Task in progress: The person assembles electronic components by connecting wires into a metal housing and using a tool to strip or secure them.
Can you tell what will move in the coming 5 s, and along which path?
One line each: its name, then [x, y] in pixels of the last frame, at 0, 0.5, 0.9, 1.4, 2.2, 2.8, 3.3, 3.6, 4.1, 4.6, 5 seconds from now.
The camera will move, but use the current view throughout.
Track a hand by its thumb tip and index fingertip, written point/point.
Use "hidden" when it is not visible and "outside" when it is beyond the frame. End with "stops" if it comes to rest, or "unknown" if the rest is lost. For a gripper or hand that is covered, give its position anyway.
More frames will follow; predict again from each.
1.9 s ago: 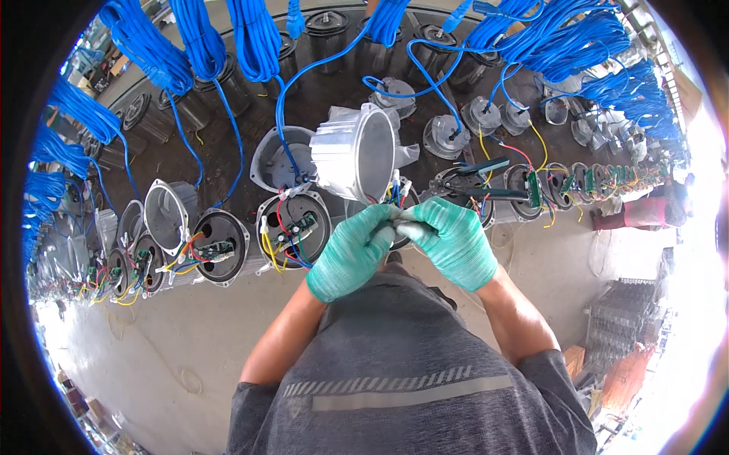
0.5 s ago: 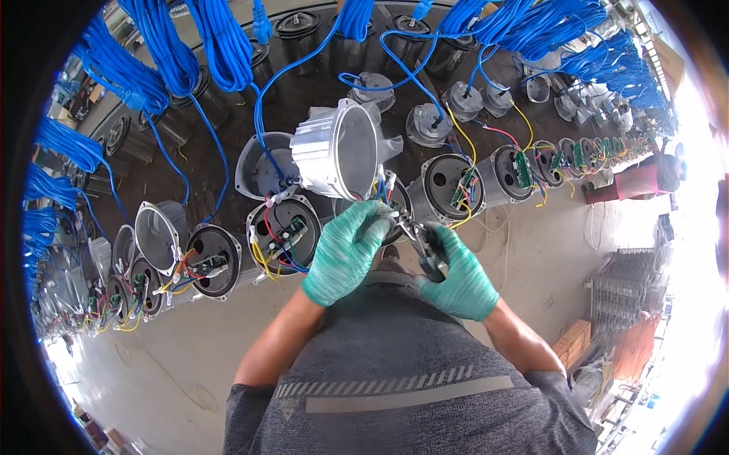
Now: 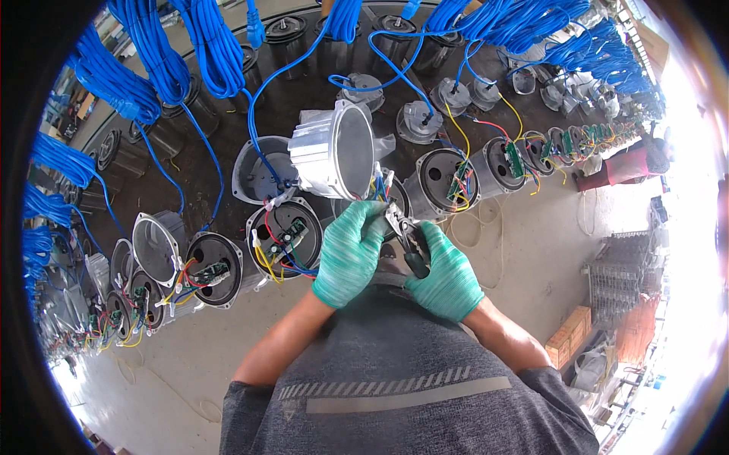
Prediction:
black-handled crimping pliers: [409, 242] [420, 240] [474, 245] [580, 171] [539, 152] stops
left hand: [385, 221]/[385, 207] [383, 217]/[385, 204] [357, 196]/[366, 178] [335, 199]/[336, 156] [349, 215]/[342, 188] [433, 234]/[435, 210] [456, 231]/[447, 204] [448, 219]/[446, 207] [446, 226]/[444, 212] [452, 226]/[453, 213] [442, 220]/[439, 214]
right hand: [407, 267]/[415, 229] [417, 273]/[411, 219] [463, 282]/[453, 211] [566, 178]/[580, 144] [537, 162]/[536, 138] [545, 164]/[543, 123] [503, 184]/[499, 172] [488, 225]/[479, 214] [494, 227]/[485, 215] [466, 199]/[462, 188] [465, 187]/[467, 180]

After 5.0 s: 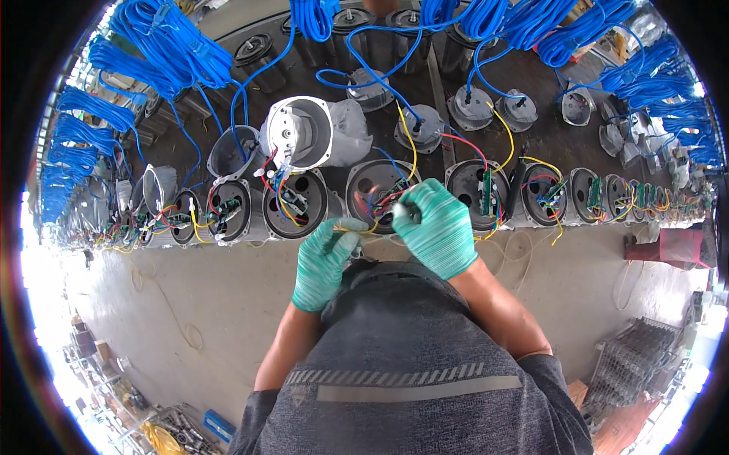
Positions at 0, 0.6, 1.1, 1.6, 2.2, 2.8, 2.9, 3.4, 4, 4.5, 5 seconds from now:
yellow wire of the circuit board: [358, 231] [387, 237] [404, 229] [412, 225] [414, 236] [416, 234] [416, 234] [418, 229] [421, 234] [416, 236] [414, 235]
yellow wire of the power cable: [410, 142] [410, 142] [419, 183] [436, 209] [409, 207] [409, 204] [408, 204] [409, 202] [414, 202] [416, 203] [409, 200]
left hand: [355, 237]/[361, 230] [384, 246]/[388, 236] [403, 238]/[406, 226] [409, 233]/[413, 219] [412, 241]/[417, 229] [413, 239]/[418, 228] [412, 239]/[417, 229] [414, 232]/[420, 227] [415, 236]/[425, 224] [413, 240]/[424, 228] [409, 239]/[416, 227]
right hand: [399, 209]/[406, 202] [431, 157]/[432, 137] [439, 169]/[433, 153] [459, 230]/[469, 235] [418, 240]/[430, 218] [440, 245]/[441, 211] [432, 247]/[425, 224] [409, 282]/[425, 248] [446, 252]/[438, 236] [437, 247]/[431, 233] [428, 236]/[431, 235]

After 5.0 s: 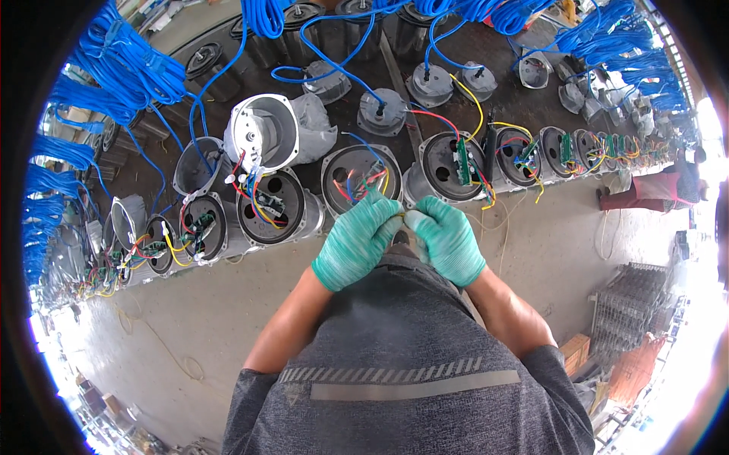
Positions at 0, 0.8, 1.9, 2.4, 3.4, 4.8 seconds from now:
clear plastic bag of wire caps: [314, 127] [314, 127] [314, 127] [314, 127] [342, 120] [334, 117]
yellow wire of the circuit board: [400, 215] [397, 215] [397, 216] [412, 228] [416, 231] [411, 226]
left hand: [393, 221]/[399, 208] [392, 218]/[394, 208] [394, 222]/[396, 212] [401, 242]/[410, 225] [409, 241]/[413, 232] [407, 234]/[410, 222]
right hand: [412, 215]/[414, 213] [411, 222]/[411, 219] [408, 219]/[409, 212] [352, 113]/[344, 114] [366, 109]/[363, 105] [357, 84]/[355, 77]

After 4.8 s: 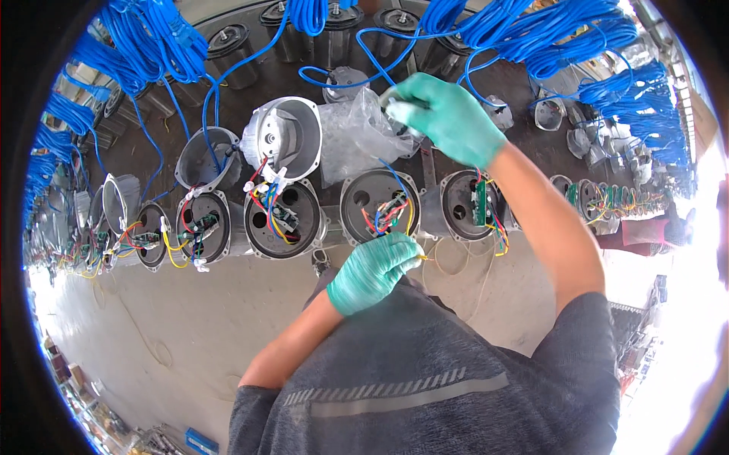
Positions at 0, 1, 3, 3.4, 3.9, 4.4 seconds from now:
black-handled crimping pliers: [507, 194] [507, 194] [549, 277] [453, 282] [426, 278] [461, 280]
yellow wire of the circuit board: [420, 257] [406, 254] hidden hidden hidden hidden
yellow wire of the power cable: [410, 218] [441, 226] [441, 227] [440, 223] [435, 222] [441, 224]
white wire cap: [385, 100] [419, 254] stops
left hand: [415, 264]/[421, 253] [404, 260]/[412, 239] [409, 259]/[415, 248] stops
right hand: [394, 108]/[390, 99] [417, 260]/[422, 252] [537, 300]/[526, 291] [447, 303]/[459, 253] [421, 302]/[428, 255] [450, 306]/[447, 256]

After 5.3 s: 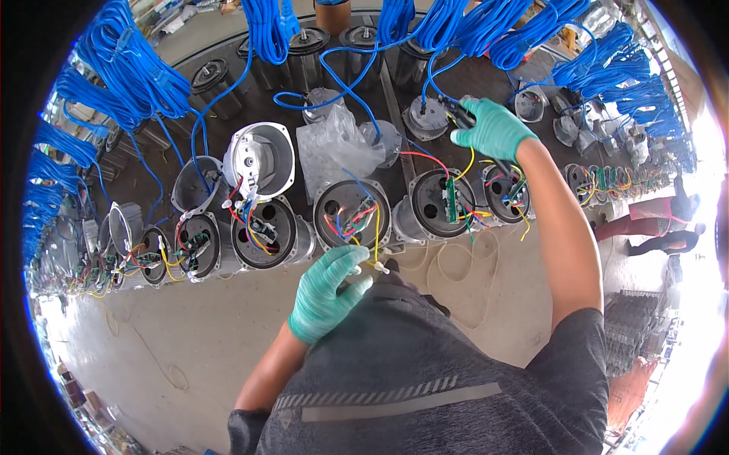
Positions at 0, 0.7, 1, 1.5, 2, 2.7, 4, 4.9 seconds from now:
black-handled crimping pliers: [469, 123] [390, 146] [388, 139] stops
thin blue wire of the power cable: [359, 182] [359, 182] [359, 182] [359, 182] [350, 177] [401, 224] [385, 227] [381, 224]
thin blue wire of the circuit board: [339, 225] [339, 225] [339, 225] [339, 225] [343, 225] [380, 224] stops
left hand: [364, 280]/[366, 253] [335, 273]/[334, 261] [333, 255]/[329, 243] [322, 226]/[329, 224] [343, 233]/[336, 223] [376, 235]/[377, 220] [377, 237]/[381, 222] [368, 239]/[377, 225]
right hand: [457, 137]/[465, 101] [388, 150]/[387, 125] [408, 133]/[402, 126] [379, 241]/[377, 223] [357, 179]/[369, 172] [413, 233]/[424, 229] [394, 236]/[398, 231] [397, 243]/[391, 232]

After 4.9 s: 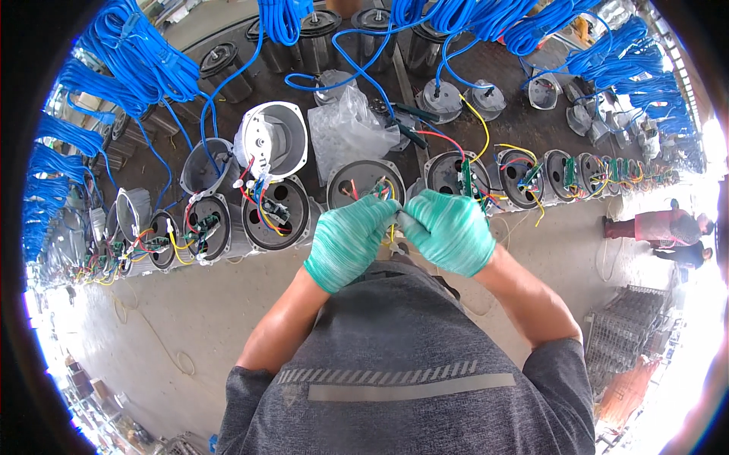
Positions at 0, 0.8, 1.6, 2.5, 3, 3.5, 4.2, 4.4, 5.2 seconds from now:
black-handled crimping pliers: [408, 122] [408, 122] [408, 122] [408, 122] [408, 122] [408, 122] [408, 122] [405, 122] [470, 236]
thin blue wire of the circuit board: [394, 208] [392, 210] [390, 210] [409, 212] [394, 205] [395, 200] hidden hidden hidden
white wire cap: hidden hidden hidden hidden [374, 128] [407, 188] [402, 203] stops
left hand: [383, 220]/[392, 206] [379, 220]/[388, 204] [391, 222]/[389, 207] [404, 222]/[404, 214] [393, 214]/[391, 200] [390, 210]/[387, 199] [392, 216]/[392, 200] [397, 217]/[394, 204] [387, 216]/[389, 203]
right hand: [412, 224]/[407, 213] [398, 217]/[401, 228] [405, 195]/[405, 189] [371, 125]/[370, 124] [395, 135]/[385, 123] [410, 193]/[403, 178] [419, 97]/[417, 83] [417, 140]/[405, 97] [468, 261]/[457, 205]

